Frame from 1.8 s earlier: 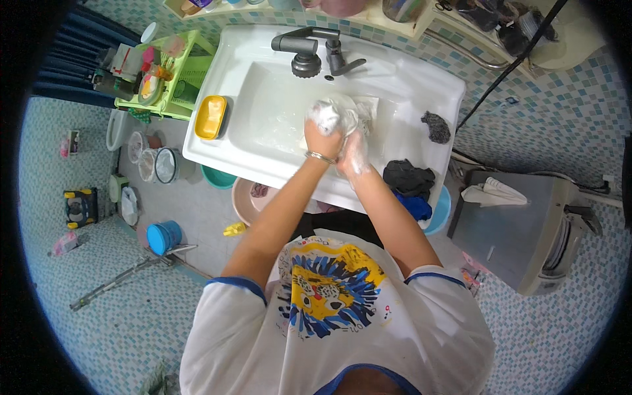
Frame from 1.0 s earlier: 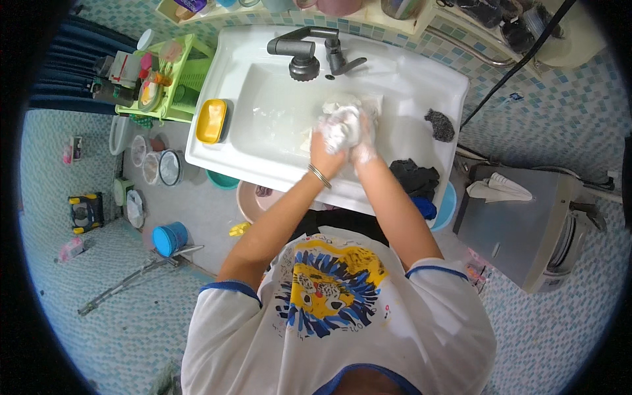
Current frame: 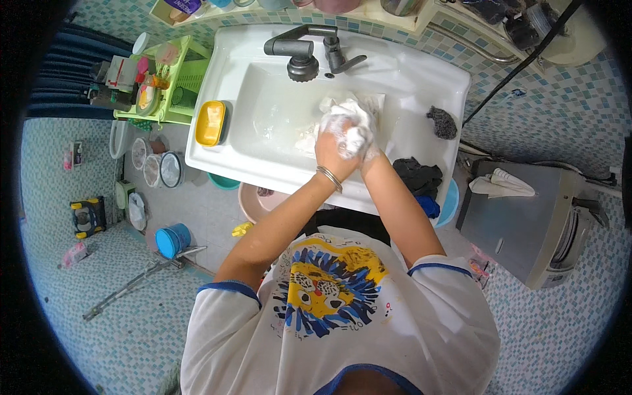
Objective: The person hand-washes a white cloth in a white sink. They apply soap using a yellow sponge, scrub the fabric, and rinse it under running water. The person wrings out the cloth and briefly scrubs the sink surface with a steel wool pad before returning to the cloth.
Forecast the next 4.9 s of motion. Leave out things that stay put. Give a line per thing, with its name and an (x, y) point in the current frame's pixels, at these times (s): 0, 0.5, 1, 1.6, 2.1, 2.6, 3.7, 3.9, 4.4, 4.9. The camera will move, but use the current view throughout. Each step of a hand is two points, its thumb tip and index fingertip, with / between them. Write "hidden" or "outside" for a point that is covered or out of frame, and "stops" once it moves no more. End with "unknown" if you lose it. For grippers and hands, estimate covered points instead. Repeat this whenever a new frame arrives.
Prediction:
white cloth: (348, 120) (338, 114) (344, 114) (330, 123) (332, 105) (323, 129) (341, 122) (334, 122) (345, 118) (340, 122)
left hand: (356, 133)/(350, 117) (334, 113)/(328, 99) (345, 117)/(329, 107) (314, 118)/(311, 102) (320, 133)/(318, 109) (303, 139)/(313, 112) (328, 120)/(327, 111) (335, 144)/(338, 129) (346, 117)/(337, 109) (368, 133)/(354, 124)
right hand: (354, 104)/(334, 103) (344, 107)/(324, 101) (346, 105)/(332, 109) (344, 103)/(331, 102) (325, 112)/(317, 98) (369, 110)/(349, 105) (367, 99)/(342, 98) (354, 105)/(335, 101) (353, 109)/(334, 107) (345, 107)/(333, 105)

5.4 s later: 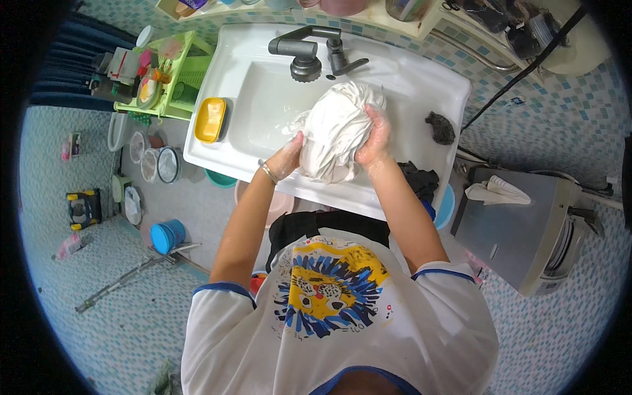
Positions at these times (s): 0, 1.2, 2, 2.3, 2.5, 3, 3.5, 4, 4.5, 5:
white cloth: (337, 131) (285, 170) (296, 145) (283, 160) (290, 169) (285, 169) (289, 156) (293, 162) (315, 148) (335, 137)
yellow soap bar: (210, 118) (195, 119) (233, 149) (194, 123) (180, 120) (193, 112) (193, 112) hidden hidden hidden
left hand: (299, 129)/(318, 131) (265, 166)/(274, 160) (275, 163)/(285, 154) (273, 166)/(281, 158) (277, 169)/(284, 157) (274, 166)/(279, 158) (275, 170)/(281, 160) (281, 174)/(285, 165) (296, 142)/(322, 136) (326, 121)/(346, 115)
right hand: (366, 105)/(346, 95) (218, 144)/(213, 123) (273, 147)/(266, 141) (229, 118)/(228, 111) (213, 113)/(218, 108) (210, 111)/(212, 109) (284, 100)/(288, 91) (287, 137)/(281, 132) (301, 127)/(304, 121) (338, 104)/(332, 106)

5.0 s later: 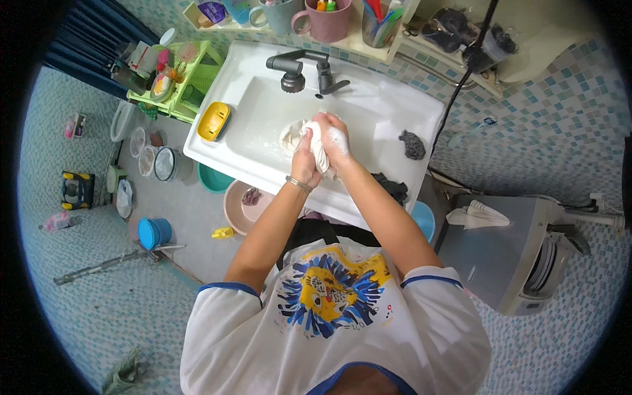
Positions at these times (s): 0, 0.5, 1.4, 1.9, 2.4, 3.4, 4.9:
white cloth: (314, 144) (337, 151) (322, 145) (321, 161) (314, 154) (305, 130) (303, 148)
left hand: (307, 129)/(324, 127) (314, 133)/(331, 130) (333, 139)/(335, 132) (313, 133)/(332, 132) (308, 124)/(326, 124) (290, 129)/(317, 127) (293, 129)/(305, 121)
right hand: (318, 117)/(314, 119) (355, 106)/(331, 111) (336, 107)/(323, 114) (317, 121)/(316, 124) (310, 122)/(314, 117) (302, 142)/(307, 136) (294, 114)/(300, 115)

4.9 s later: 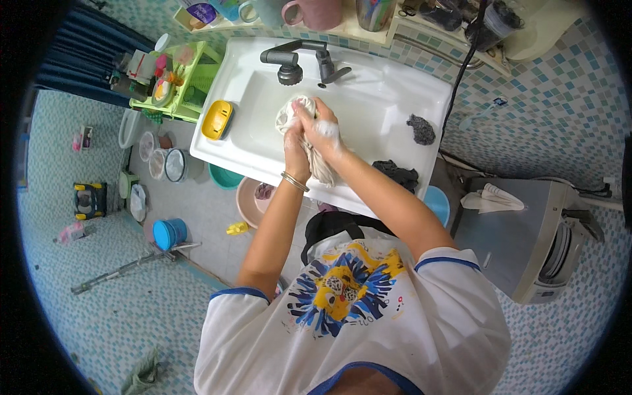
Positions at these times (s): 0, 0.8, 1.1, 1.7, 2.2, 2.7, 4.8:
white cloth: (308, 140) (309, 148) (304, 125) (274, 168) (271, 164) (303, 124) (301, 119)
left hand: (296, 121)/(308, 113) (288, 119)/(306, 112) (284, 127)/(302, 115) (246, 157)/(253, 145) (243, 153)/(247, 147) (340, 142)/(338, 123) (326, 121)/(323, 117)
right hand: (296, 106)/(302, 107) (293, 104)/(290, 110) (274, 138)/(279, 109) (249, 108)/(248, 116) (228, 121)/(241, 112) (343, 120)/(328, 126) (334, 115)/(318, 120)

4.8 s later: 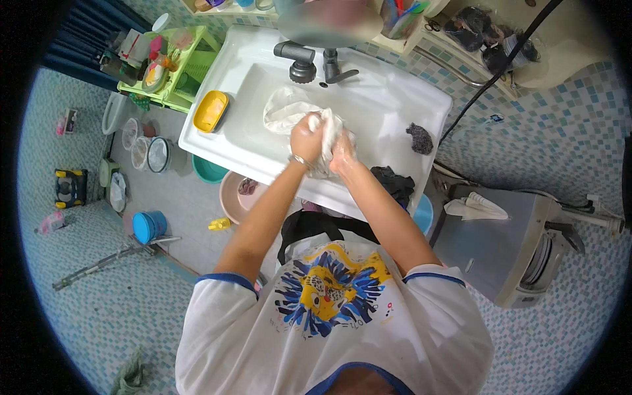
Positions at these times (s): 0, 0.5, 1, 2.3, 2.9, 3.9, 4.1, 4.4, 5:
white cloth: (304, 118) (306, 119) (300, 115) (307, 120) (333, 135) (323, 121) (324, 125) (331, 127) (302, 120)
left hand: (332, 123)/(327, 119) (340, 147)/(339, 133) (344, 120)/(337, 115) (353, 120)/(345, 129) (325, 93)/(345, 99) (344, 117)/(325, 113) (359, 136)/(344, 124) (327, 116)/(323, 112) (359, 130)/(343, 118)
right hand: (338, 117)/(321, 121) (351, 114)/(332, 119) (340, 116)/(320, 116) (349, 118)/(333, 123) (353, 120)/(336, 116) (357, 121)/(334, 113) (361, 117)/(338, 111) (360, 113)/(341, 111) (355, 114)/(331, 115)

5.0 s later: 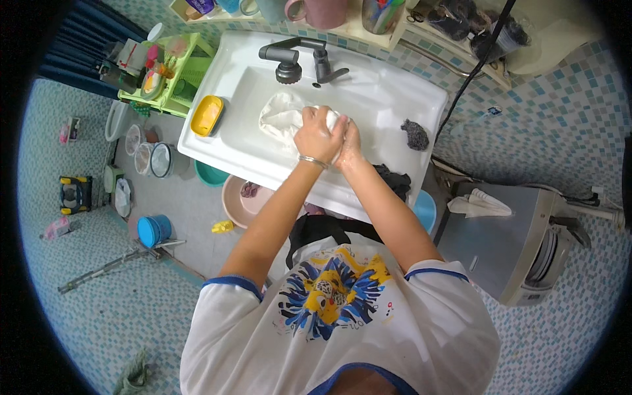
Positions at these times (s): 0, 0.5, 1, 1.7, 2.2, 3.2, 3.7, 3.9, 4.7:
white cloth: (292, 120) (326, 136) (313, 132) (306, 128) (298, 124) (301, 124) (300, 128) (302, 129) (346, 134)
left hand: (348, 128)/(333, 117) (325, 121)/(322, 118) (339, 145)/(331, 125) (355, 133)/(345, 126) (345, 117)/(334, 119) (338, 127)/(329, 125) (351, 119)/(344, 121) (347, 116)/(341, 121) (330, 128)/(343, 130)
right hand: (346, 113)/(321, 115) (348, 118)/(333, 121) (355, 114)/(340, 123) (345, 117)/(328, 120) (338, 118)/(320, 124) (342, 121)/(328, 128) (348, 115)/(332, 121) (347, 116)/(331, 124) (392, 105)/(370, 99)

